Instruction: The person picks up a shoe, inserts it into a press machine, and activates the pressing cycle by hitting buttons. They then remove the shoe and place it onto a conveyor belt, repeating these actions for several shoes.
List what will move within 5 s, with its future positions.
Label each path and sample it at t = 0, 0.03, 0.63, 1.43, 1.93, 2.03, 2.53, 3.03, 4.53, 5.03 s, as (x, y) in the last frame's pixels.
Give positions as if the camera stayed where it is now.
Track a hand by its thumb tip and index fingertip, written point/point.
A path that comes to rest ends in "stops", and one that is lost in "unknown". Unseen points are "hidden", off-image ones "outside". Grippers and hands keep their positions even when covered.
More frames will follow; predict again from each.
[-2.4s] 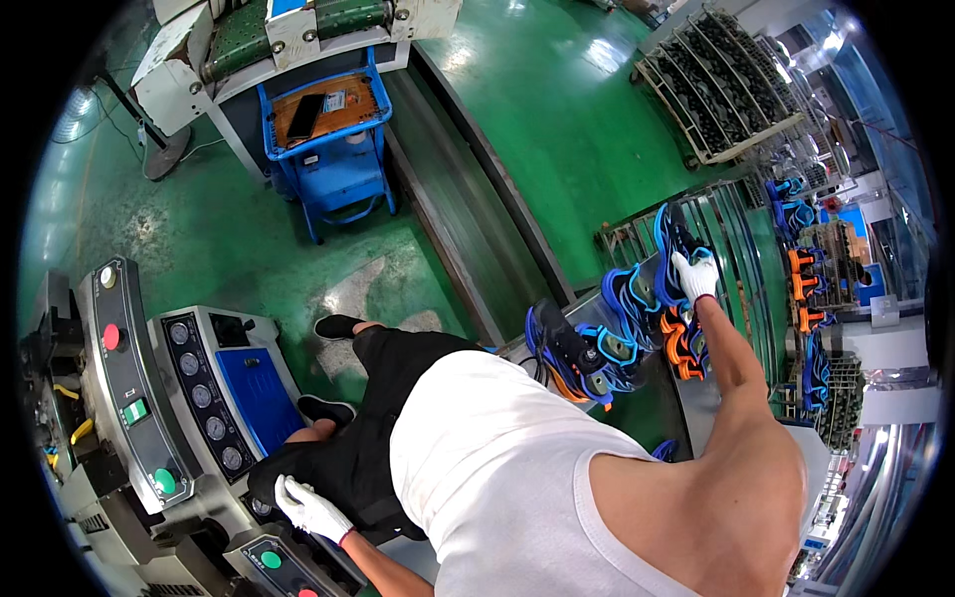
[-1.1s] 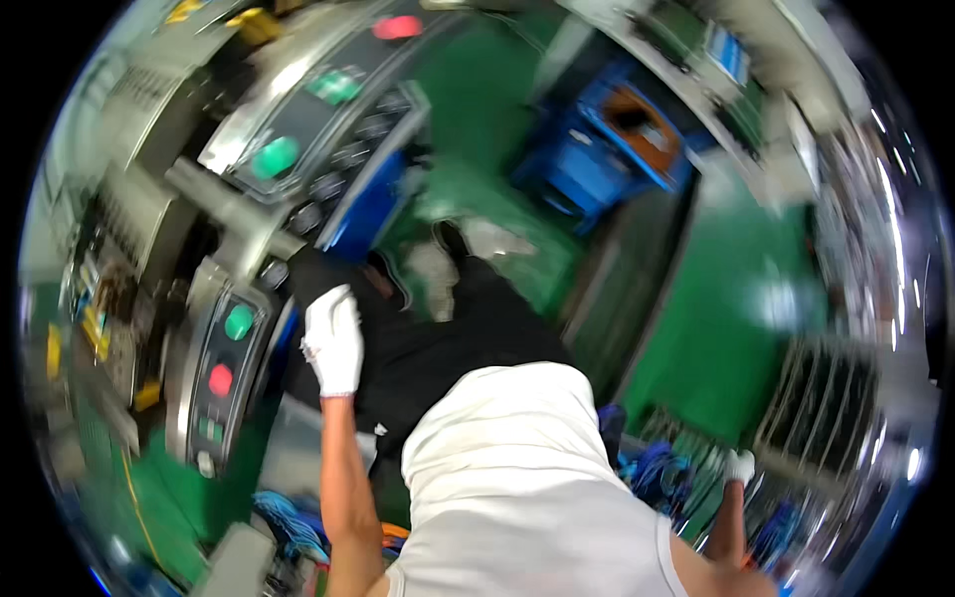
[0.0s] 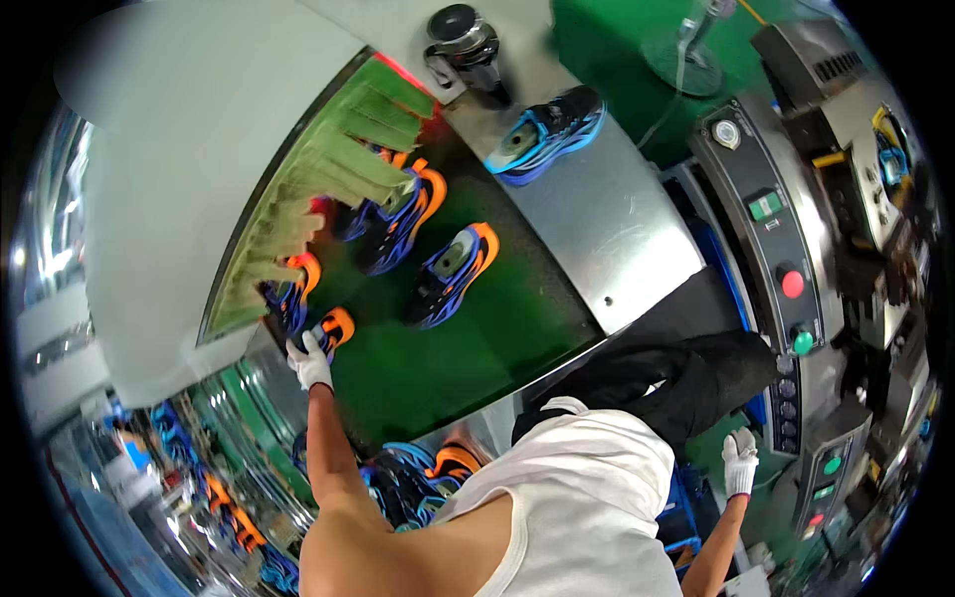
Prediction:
black sneaker with orange heel: (452, 275) (452, 275) (439, 260) (716, 309) (697, 433) (703, 427) (821, 371) (884, 175) (902, 181) (902, 181)
black and blue sneaker: (546, 134) (546, 134) (546, 134) (546, 134) (546, 134) (546, 134) (546, 134) (546, 134) (546, 150) (639, 218)
black and blue sneaker: (891, 158) (891, 158) (891, 158) (891, 158) (865, 144) (879, 147) (821, 214) (632, 204) (747, 265) (747, 265)
left hand: (307, 327)/(289, 335) (309, 323)/(294, 332) (456, 276)/(417, 246) (859, 324)/(883, 300) (877, 155)/(878, 111) unknown
right hand: (730, 443)/(740, 433) (730, 449)/(741, 439) (706, 444)/(723, 432) (758, 406)/(775, 366) (701, 500)/(730, 463) (707, 490)/(734, 460) (819, 425)/(832, 406) (900, 161)/(896, 162) (748, 395)/(801, 384) (736, 352)/(792, 334)

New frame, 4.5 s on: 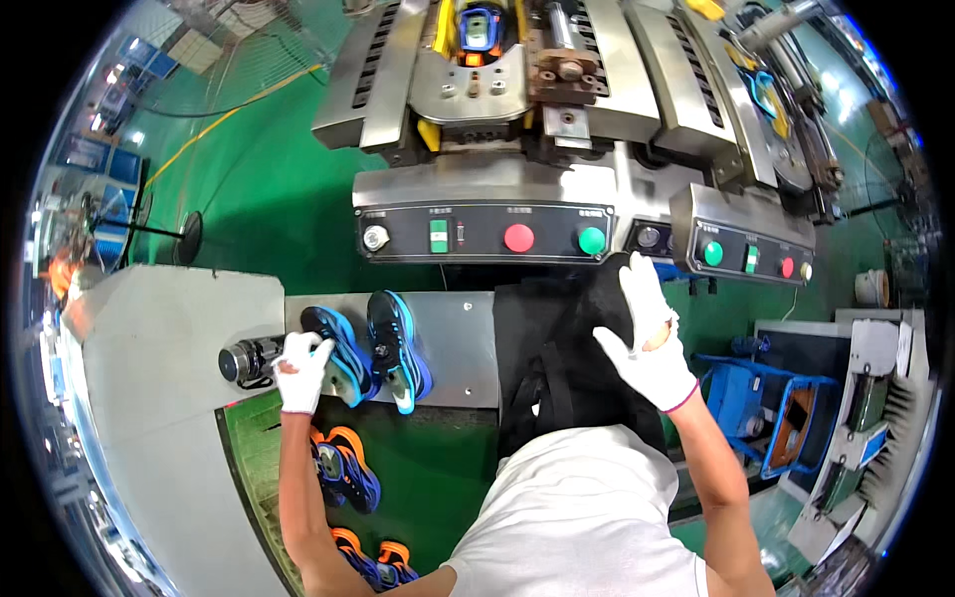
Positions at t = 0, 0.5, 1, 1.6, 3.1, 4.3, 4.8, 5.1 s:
black and blue sneaker: (342, 355) (396, 351) (452, 320) (466, 353) hidden hidden hidden hidden
black and blue sneaker: (397, 351) (397, 351) (397, 351) (401, 354) (752, 396) (890, 417) hidden hidden
left hand: (324, 347)/(314, 347) (332, 311)/(340, 311) (454, 346)/(441, 333) (396, 371)/(377, 355) (683, 417)/(671, 401) (633, 379)/(635, 358) (473, 394)/(468, 390) (405, 542)/(403, 544)
right hand: (601, 331)/(622, 270) (560, 319)/(571, 255) (455, 375)/(475, 321) (473, 367)/(482, 352) unknown

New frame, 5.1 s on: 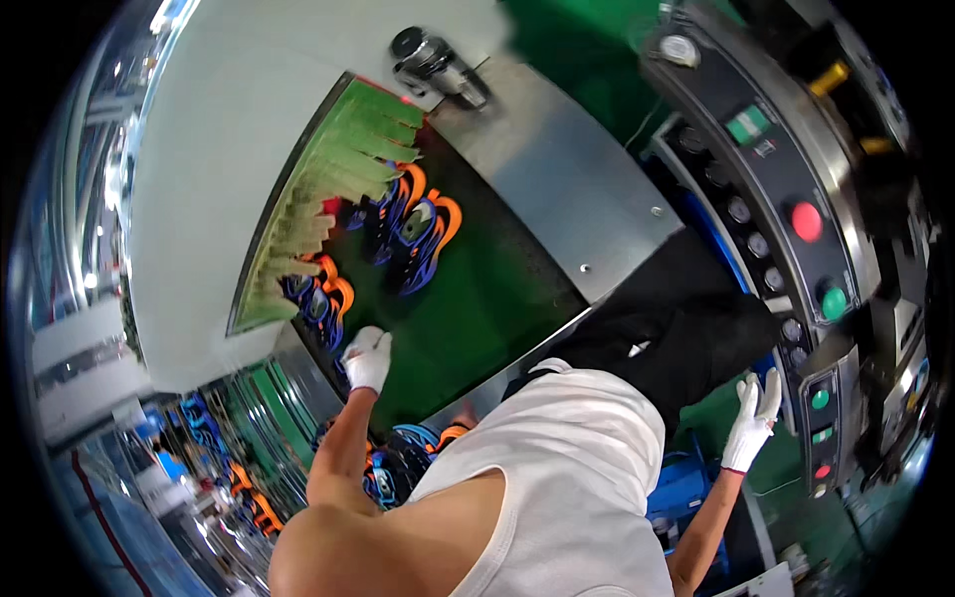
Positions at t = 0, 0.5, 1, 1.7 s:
black sneaker with orange heel: hidden (372, 358) (459, 311) (819, 389)
left hand: (386, 335)/(380, 335) (347, 358)/(348, 363) (432, 298)/(433, 294) (778, 493)/(784, 475)
right hand: (755, 387)/(775, 372) (765, 359)/(784, 336) (719, 351)/(750, 319) (747, 445)/(771, 433)

